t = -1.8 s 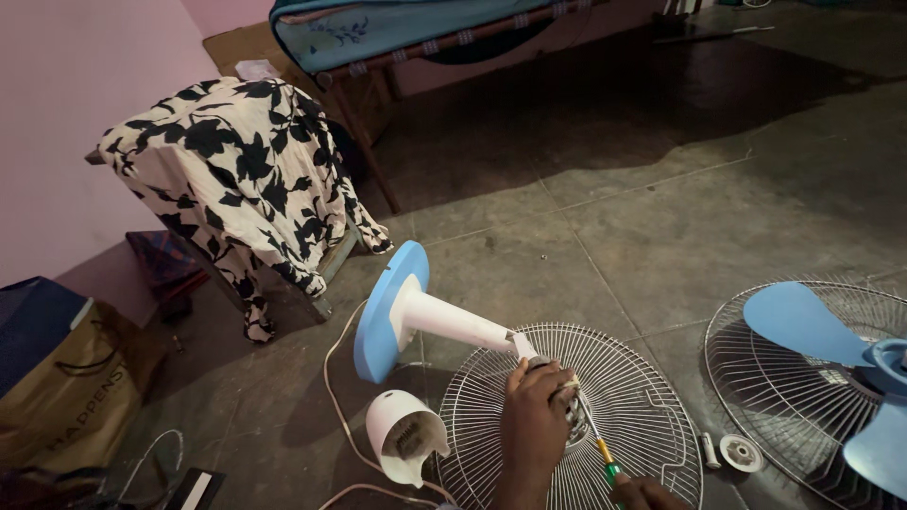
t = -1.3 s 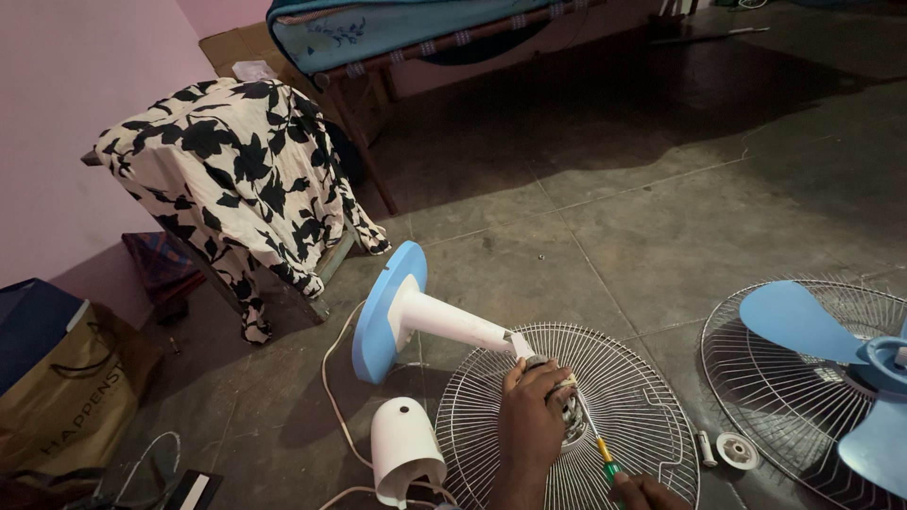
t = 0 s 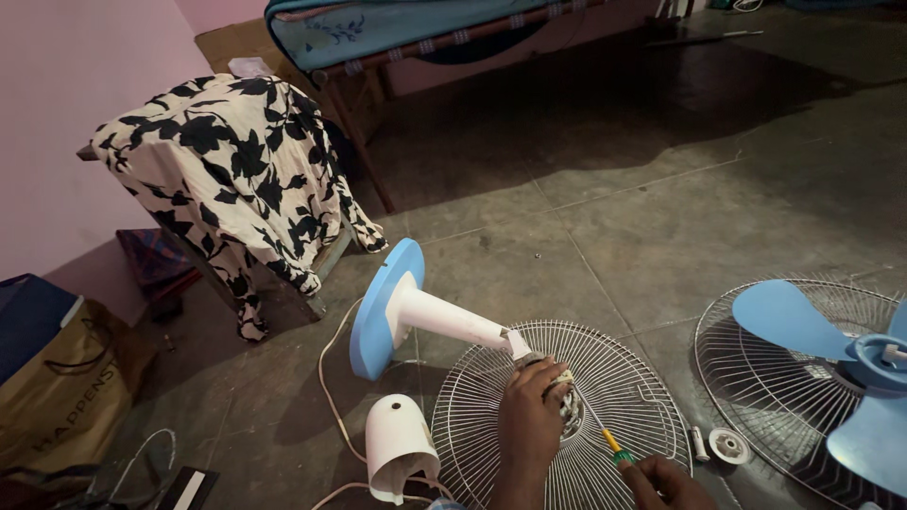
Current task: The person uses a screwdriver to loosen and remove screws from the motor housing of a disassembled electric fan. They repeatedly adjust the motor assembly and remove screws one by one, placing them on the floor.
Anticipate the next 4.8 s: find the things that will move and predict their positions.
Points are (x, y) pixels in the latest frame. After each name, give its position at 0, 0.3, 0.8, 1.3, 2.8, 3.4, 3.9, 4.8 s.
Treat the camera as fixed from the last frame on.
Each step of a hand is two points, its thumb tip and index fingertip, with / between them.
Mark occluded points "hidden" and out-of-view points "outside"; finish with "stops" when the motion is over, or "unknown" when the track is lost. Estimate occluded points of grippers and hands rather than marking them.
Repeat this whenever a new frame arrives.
left hand: (567, 387)/(565, 365) (567, 387)/(565, 366) (566, 388)/(564, 369) (563, 386)/(562, 363) (603, 428)/(608, 448) (597, 424)/(601, 431) stops
right hand: (624, 467)/(635, 480) (626, 468)/(637, 481) (629, 465)/(639, 483) (617, 458)/(604, 466) (622, 489)/(629, 468) (628, 485)/(625, 463) (629, 486)/(628, 465) (627, 480)/(622, 470)

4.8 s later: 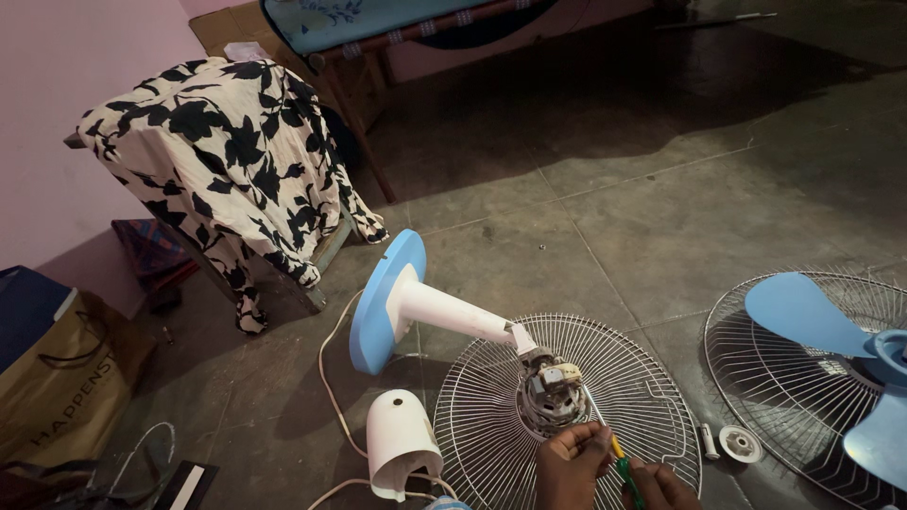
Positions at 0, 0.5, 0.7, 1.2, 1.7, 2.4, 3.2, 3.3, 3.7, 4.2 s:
left hand: (604, 429)/(607, 434) (603, 427)/(608, 432) (605, 429)/(608, 436) (604, 431)/(610, 434) (604, 430)/(608, 433) (603, 427)/(609, 431) (619, 424)/(624, 438) (628, 427)/(625, 435) (607, 429)/(622, 429) (608, 430)/(618, 427)
right hand: (630, 478)/(625, 468) (637, 468)/(633, 479) (634, 466)/(632, 477) (632, 465)/(632, 477) (627, 479)/(626, 474) (630, 464)/(634, 470) (630, 459)/(637, 463) (625, 468)/(640, 463) (634, 464)/(624, 465) (624, 494)/(618, 462)

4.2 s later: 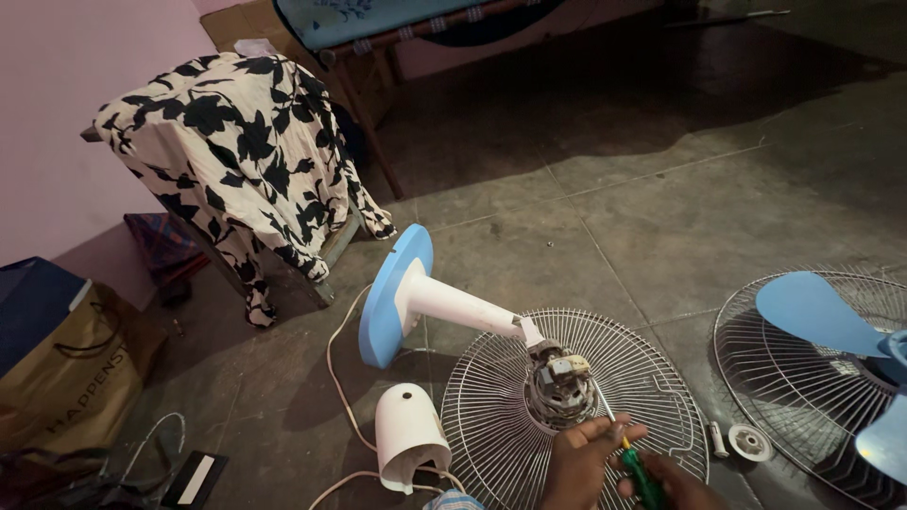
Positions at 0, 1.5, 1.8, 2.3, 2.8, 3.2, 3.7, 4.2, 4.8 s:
green and yellow screwdriver: (625, 442) (629, 436) (631, 434) (634, 432) (627, 433) (625, 425) (646, 437) (770, 375) (762, 382)
left hand: (618, 424)/(628, 422) (614, 426)/(623, 417) (634, 427)/(618, 423) (624, 412)/(630, 417) (622, 416)/(627, 415) (617, 410)/(612, 408) (618, 425)/(621, 422) (564, 425)/(571, 428) (619, 492)/(617, 496)
right hand: (632, 488)/(626, 456) (635, 475)/(634, 459) (627, 452)/(644, 449) (637, 448)/(642, 453) (652, 436)/(622, 453) (645, 437)/(642, 444) (651, 424)/(634, 457) (766, 372)/(744, 384) (753, 382)/(737, 394)

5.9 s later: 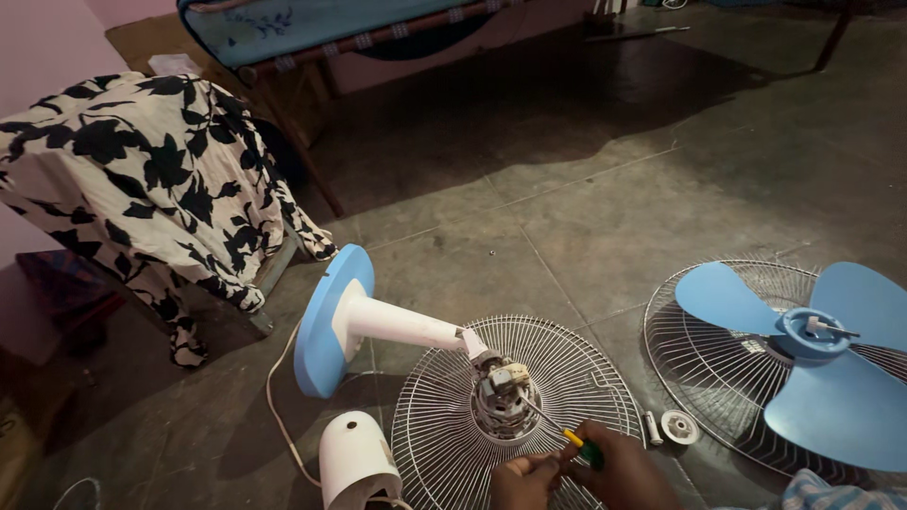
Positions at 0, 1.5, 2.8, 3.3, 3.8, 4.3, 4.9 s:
green and yellow screwdriver: (574, 438) (627, 319) (569, 439) (569, 441) (567, 446) stops
left hand: (555, 456)/(561, 458) (561, 453)/(562, 458) (523, 405)/(533, 414) (520, 406)/(533, 410) (522, 411)/(535, 415) (523, 416)/(540, 422) (544, 417)/(560, 433)
right hand: (564, 470)/(577, 456) (610, 330)/(622, 329) (572, 454)/(573, 442) (568, 456)/(569, 439) (566, 461)/(568, 447) (564, 458)/(563, 440) (568, 465)/(551, 461)

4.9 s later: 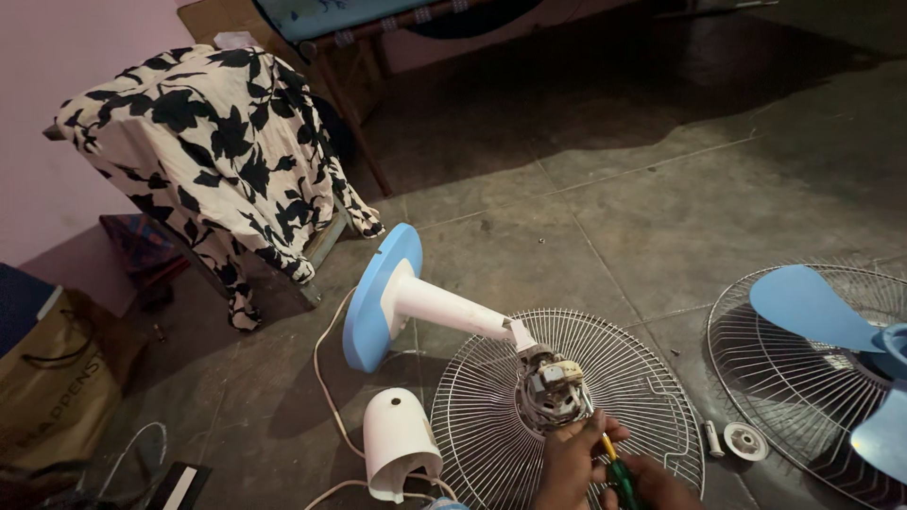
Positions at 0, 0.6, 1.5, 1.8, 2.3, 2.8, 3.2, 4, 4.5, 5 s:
green and yellow screwdriver: (609, 446) (633, 441) (610, 443) (611, 442) (612, 440) (609, 440) (600, 446) (608, 444) (613, 440) (617, 441)
left hand: (595, 413)/(611, 431) (614, 416)/(609, 432) (601, 415)/(614, 429) (604, 417)/(611, 424) (604, 419)/(605, 425) (604, 417)/(606, 428) (593, 414)/(604, 422) (599, 416)/(610, 420) (579, 413)/(575, 444) (561, 370)/(550, 361)
right hand: (614, 464)/(594, 459) (614, 452)/(632, 457) (624, 450)/(617, 454) (624, 453)/(613, 456) (622, 457)/(615, 449) (610, 450)/(615, 457) (612, 458)/(600, 457) (628, 451)/(604, 459) (613, 452)/(611, 455) (632, 464)/(618, 457)

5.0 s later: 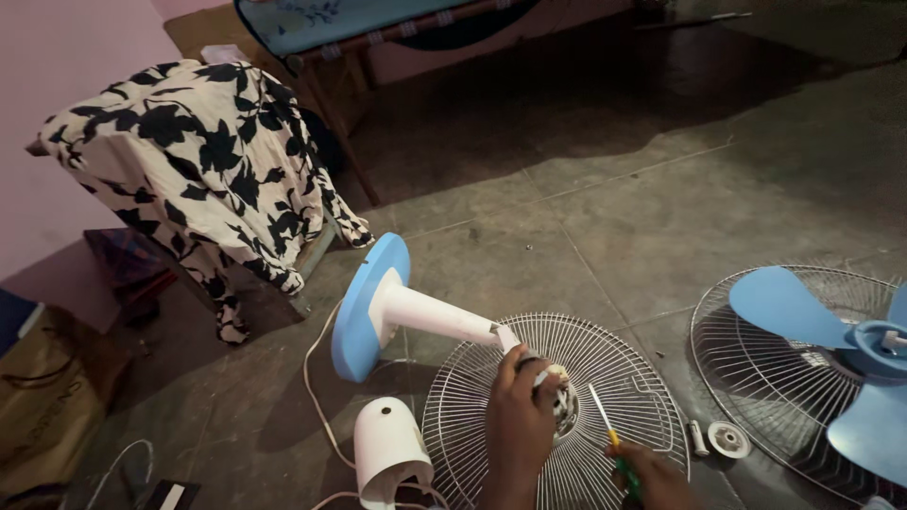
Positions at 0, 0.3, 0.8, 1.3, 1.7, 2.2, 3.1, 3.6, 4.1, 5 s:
green and yellow screwdriver: (615, 441) (602, 452) (608, 449) (608, 448) (607, 448) (616, 451) (604, 454) (599, 451) (605, 447) (610, 445)
left hand: (557, 371)/(547, 362) (564, 377)/(553, 365) (562, 377)/(551, 365) (559, 377)/(550, 366) (560, 377)/(551, 367) (565, 376)/(554, 369) (519, 412)/(506, 405) (593, 418)/(609, 430) (591, 413)/(609, 426) (554, 394)/(533, 368)
right hand: (630, 463)/(617, 456) (620, 466)/(608, 467) (620, 465)/(609, 457) (621, 462)/(611, 455) (619, 459)/(609, 459) (612, 444)/(605, 461) (602, 453)/(602, 454) (608, 458)/(608, 459) (615, 483)/(604, 456) (619, 447)/(610, 471)

